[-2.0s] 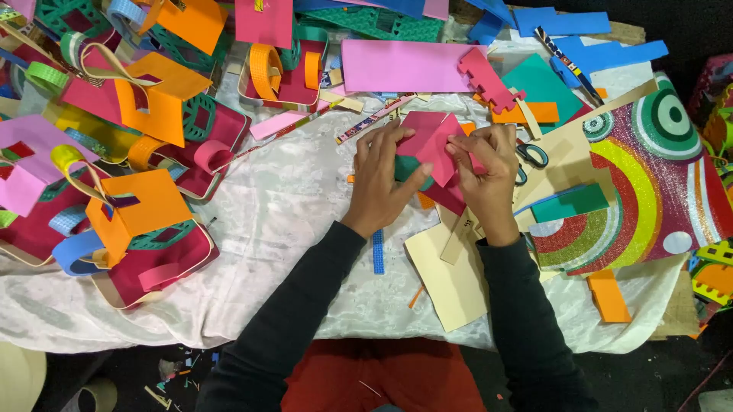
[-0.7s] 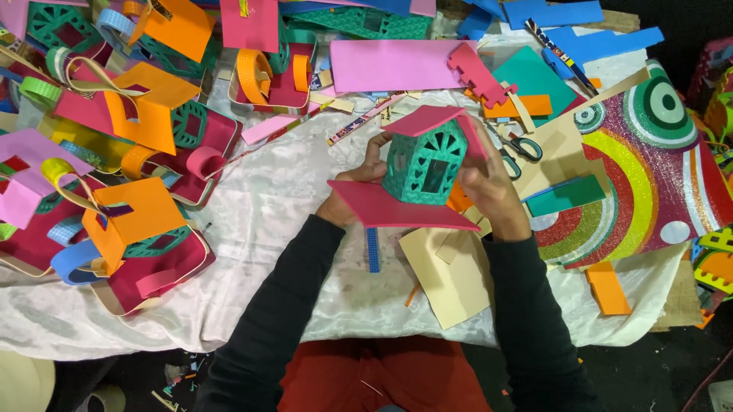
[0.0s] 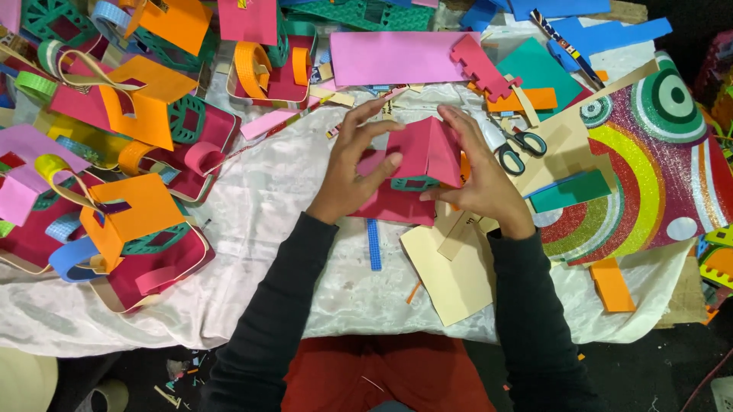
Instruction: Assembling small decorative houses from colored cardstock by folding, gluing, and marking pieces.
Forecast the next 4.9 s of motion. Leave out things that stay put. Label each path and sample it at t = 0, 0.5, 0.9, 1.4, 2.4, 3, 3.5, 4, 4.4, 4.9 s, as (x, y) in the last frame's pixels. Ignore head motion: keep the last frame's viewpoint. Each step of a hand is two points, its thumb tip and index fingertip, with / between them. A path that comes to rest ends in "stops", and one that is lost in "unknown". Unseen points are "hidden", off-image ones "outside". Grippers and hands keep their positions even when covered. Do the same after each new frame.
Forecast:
white glue bottle: (490, 133) (490, 133) (490, 133) (489, 132) (488, 132) (501, 124) (528, 130) (524, 133) stops
left hand: (402, 155)/(405, 124) (425, 189)/(435, 166) (417, 181)/(436, 170) (416, 183)/(433, 172) (417, 177)/(424, 169) stops
right hand: (418, 199)/(436, 108) (428, 216)/(438, 120) (434, 210)/(438, 127) (443, 197)/(448, 145) (474, 141)/(502, 121) (496, 126)/(512, 122) (569, 114)/(540, 119) (556, 122)/(530, 120) (548, 126)/(527, 125) (534, 137)/(524, 124)

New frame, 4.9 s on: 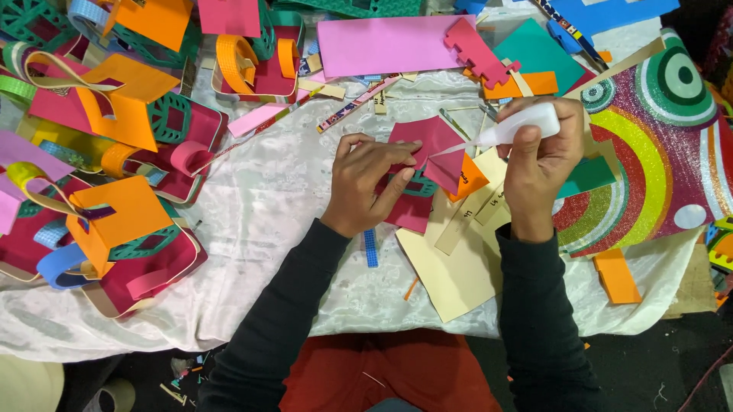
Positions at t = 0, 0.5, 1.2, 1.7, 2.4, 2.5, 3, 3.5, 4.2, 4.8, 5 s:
white glue bottle: (521, 125) (522, 129) (520, 128) (533, 124) (526, 135) (531, 135) (520, 138) (521, 137) (524, 135) (526, 121) (563, 120)
right hand: (534, 126)/(525, 111) (536, 139)/(534, 112) (533, 138)/(532, 113) (549, 125)/(550, 110) (535, 141)/(547, 116) (545, 142)/(559, 116) (529, 147)/(534, 120) (532, 146)/(530, 116) (539, 144)/(536, 111) (556, 109)/(540, 104) (601, 113)/(586, 108)

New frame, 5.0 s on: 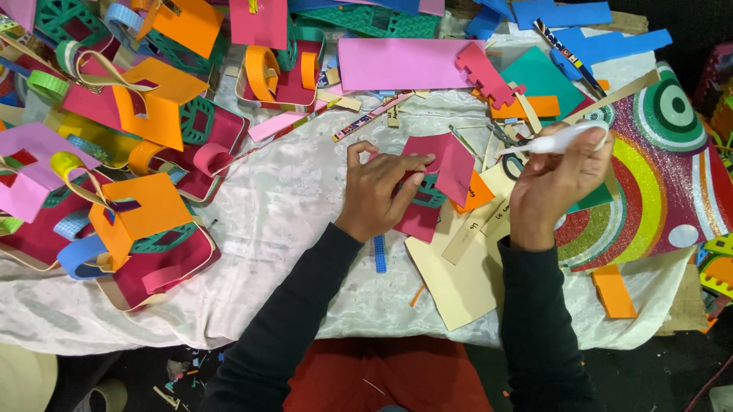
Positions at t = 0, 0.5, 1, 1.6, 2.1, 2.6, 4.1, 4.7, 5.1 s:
small green house with pink roof and base: (433, 181) (434, 183) (431, 184) (431, 173) (418, 167) stops
white glue bottle: (564, 140) (507, 144) hidden hidden hidden hidden hidden hidden hidden
left hand: (421, 172)/(429, 162) (425, 180)/(431, 177) (423, 181)/(439, 175) (423, 187)/(431, 156) (415, 187)/(391, 117) (417, 179)/(395, 124) (422, 171)/(423, 135) (424, 179)/(425, 147) (434, 194)/(428, 150)
right hand: (599, 134)/(584, 130) (509, 133)/(527, 132) (467, 174)/(471, 161) (464, 165)/(479, 140) (457, 153)/(474, 141) (415, 204)/(439, 151) (436, 164)/(440, 159) (429, 170)/(433, 164) (426, 179)/(436, 166)

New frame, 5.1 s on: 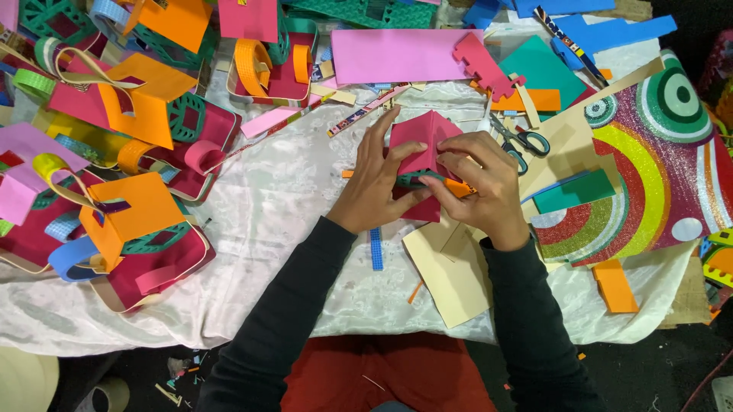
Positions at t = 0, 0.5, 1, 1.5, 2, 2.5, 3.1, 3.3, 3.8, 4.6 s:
small green house with pink roof and base: (420, 162) (417, 162) (390, 143) (389, 145) (393, 152) (386, 172) (388, 171) (392, 170) (390, 154) (385, 140)
white glue bottle: hidden hidden (532, 120) (554, 118) (540, 118) (513, 144) (492, 150) (501, 145) (498, 148) (492, 149)
pink notched foam piece: (486, 65) (486, 65) (474, 75) (435, 130) stops
left hand: (433, 188)/(426, 143) (418, 166)/(385, 109) (412, 175)/(409, 115) (453, 150)/(438, 94) (412, 141)/(390, 122) (406, 134)/(397, 116) (394, 125)/(397, 114) (405, 149)/(399, 98) (383, 166)/(378, 102) (380, 143)/(366, 83)
right hand: (424, 172)/(434, 159) (470, 127)/(500, 111) (526, 112)/(524, 103) (565, 108)/(565, 99) (557, 115)/(539, 117) (519, 140)/(509, 137) (498, 151)/(488, 143) (512, 145)/(492, 139) (523, 129)/(492, 144) (522, 129)/(484, 140)

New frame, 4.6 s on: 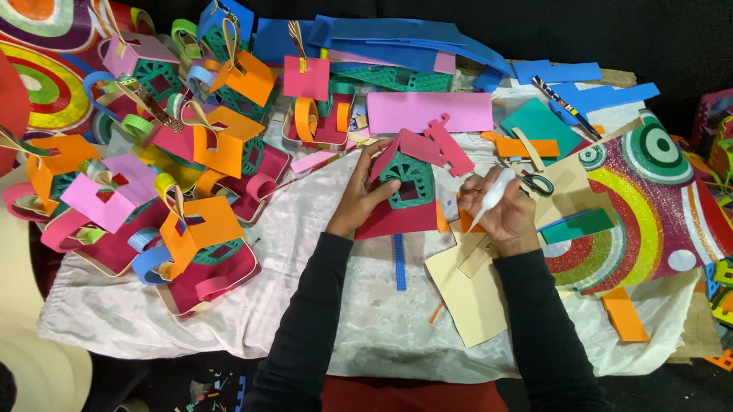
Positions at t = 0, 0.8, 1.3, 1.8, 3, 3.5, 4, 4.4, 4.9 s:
white glue bottle: (495, 192) (499, 173) (498, 180) (497, 185) (498, 189) (499, 190) (505, 189) (487, 181) hidden
left hand: (400, 182)/(390, 138) (409, 202)/(395, 148) (411, 202)/(397, 152) (408, 202)/(397, 154) (406, 201)/(398, 154) (405, 201)/(397, 154) (406, 201)/(396, 152) (398, 199)/(395, 152) (401, 201)/(405, 164)
right hand: (519, 176)/(488, 185) (522, 172)/(494, 176) (509, 182)/(493, 174) (503, 184)/(494, 182) (495, 184)/(494, 188) (502, 186)/(499, 191) (505, 184)/(503, 188) (486, 171)/(493, 175) (436, 203)/(443, 181)

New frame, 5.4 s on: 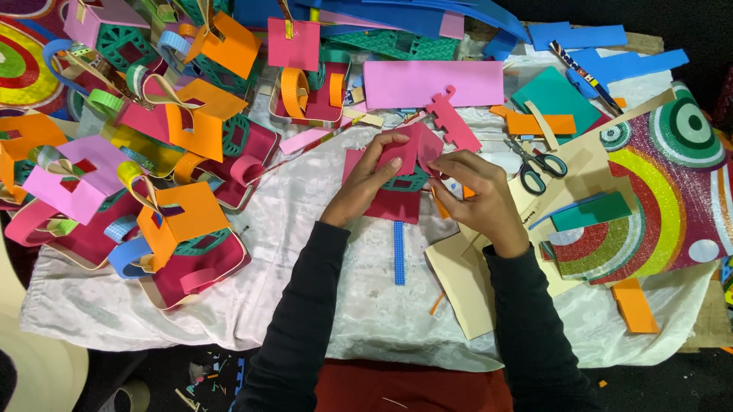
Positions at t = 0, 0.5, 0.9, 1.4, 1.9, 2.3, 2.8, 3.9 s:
left hand: (399, 160)/(408, 137) (400, 161)/(407, 138) (400, 162)/(409, 139) (402, 162)/(410, 140) (401, 164)/(409, 140) (402, 164)/(409, 142) (401, 164)/(409, 141) (403, 175)/(372, 110)
right hand: (432, 177)/(429, 165) (424, 183)/(424, 168) (428, 174)/(421, 168) (427, 169)/(422, 156) (427, 169)/(419, 155) (428, 169)/(420, 158) (423, 168)/(415, 160) (472, 144)/(463, 134)

